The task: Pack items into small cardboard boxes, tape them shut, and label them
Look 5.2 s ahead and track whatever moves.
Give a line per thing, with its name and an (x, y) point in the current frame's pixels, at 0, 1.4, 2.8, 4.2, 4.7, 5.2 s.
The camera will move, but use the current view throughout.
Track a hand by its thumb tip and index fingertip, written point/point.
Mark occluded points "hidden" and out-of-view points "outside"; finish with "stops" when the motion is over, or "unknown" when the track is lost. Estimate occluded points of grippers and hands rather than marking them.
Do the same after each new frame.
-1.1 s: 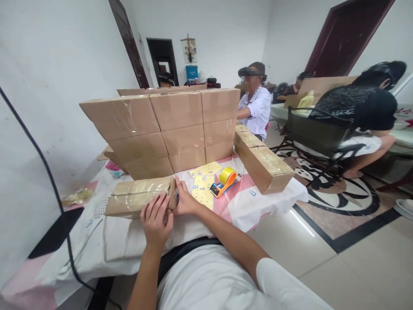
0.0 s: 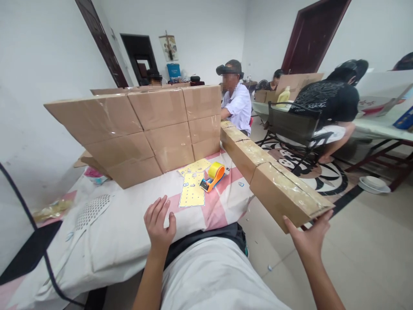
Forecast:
small taped cardboard box: (289, 196) (273, 173) (251, 159) stops
small taped cardboard box: hidden (87, 162) (82, 162) hidden hidden (140, 194)
pink wet wipes pack: (94, 173) (94, 173) hidden (85, 167) (80, 172) hidden
left hand: (171, 213)/(171, 202) (168, 214)/(169, 203) (78, 166)/(78, 163) (89, 164)/(75, 166) (83, 171)/(72, 174) unknown
right hand: (281, 217)/(333, 210) (266, 193)/(304, 183) unknown

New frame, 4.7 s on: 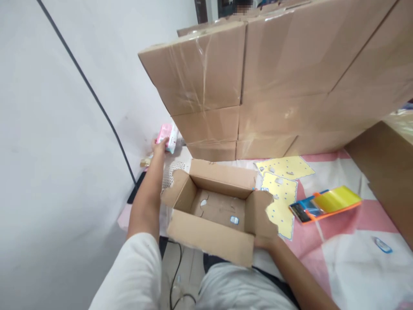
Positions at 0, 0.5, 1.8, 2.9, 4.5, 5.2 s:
small taped cardboard box: hidden (237, 248) (221, 225) (227, 228) (223, 221) (223, 221)
pink wet wipes pack: (167, 137) hidden (222, 210) (220, 212) hidden hidden
orange tape dispenser with yellow tape: (325, 203) (325, 203) (325, 203) (325, 203) (294, 229) (302, 233)

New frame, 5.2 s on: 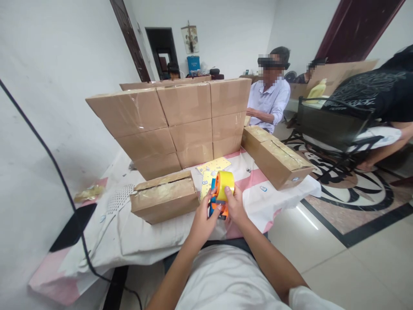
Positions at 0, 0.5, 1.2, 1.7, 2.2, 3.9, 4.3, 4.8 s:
orange tape dispenser with yellow tape: (221, 193) (220, 184) (227, 177) (217, 194) (234, 188) (225, 183) stops
strip of clear tape: hidden hidden hidden hidden (224, 218) (131, 206) (140, 190) (145, 190)
left hand: (218, 205)/(217, 193) (220, 201)/(222, 203) (221, 209)/(221, 210) (220, 211)/(220, 212) (226, 222)/(225, 224) (136, 193)/(140, 189) (137, 197)/(140, 187) (136, 201)/(139, 188)
right hand: (224, 184)/(219, 187) (231, 172)/(222, 179) (240, 155)/(226, 162) (226, 176)/(213, 188) (240, 169)/(227, 174) (119, 206)/(127, 207) (138, 190)/(144, 190) (140, 188)/(146, 177)

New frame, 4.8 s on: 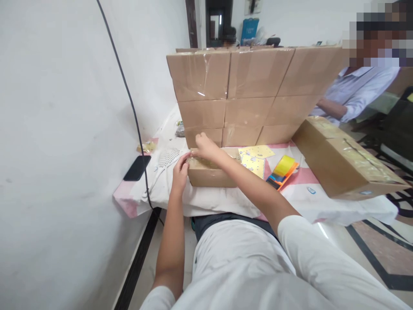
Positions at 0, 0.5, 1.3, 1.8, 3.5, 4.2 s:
small taped cardboard box: (212, 172) (212, 167) (215, 167) (217, 166) stops
orange tape dispenser with yellow tape: (283, 173) (283, 173) (292, 164) (289, 167) stops
strip of clear tape: (194, 157) (207, 161) (215, 159) stops
right hand: (192, 153)/(196, 145) (231, 158)/(231, 163) (273, 173)/(267, 172) (246, 165)/(241, 165) (240, 173)/(234, 168) (237, 180)/(235, 163)

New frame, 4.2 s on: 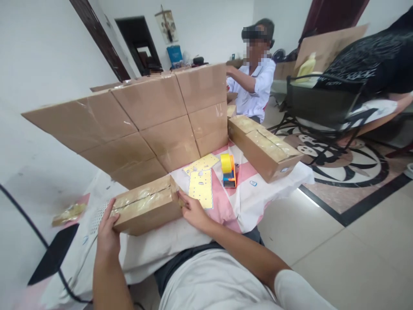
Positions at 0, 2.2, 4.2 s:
small taped cardboard box: (146, 206) (295, 180) (288, 174)
left hand: (119, 212)/(114, 198) (99, 228)/(108, 215) (103, 226)/(115, 215)
right hand: (182, 208)/(176, 190) (287, 198)/(344, 192) (279, 188)/(329, 181)

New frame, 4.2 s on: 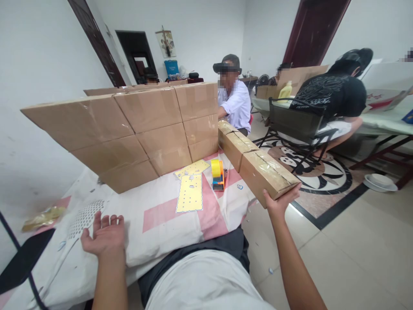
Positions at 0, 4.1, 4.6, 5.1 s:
small taped cardboard box: (268, 177) (252, 158) stops
small taped cardboard box: hidden (121, 203) (122, 212) (122, 230)
green and clear snack bag: hidden hidden (58, 194) (110, 197)
right hand: (260, 189)/(299, 183) (157, 207)/(142, 188) (152, 201)/(160, 196) (154, 202)/(158, 195)

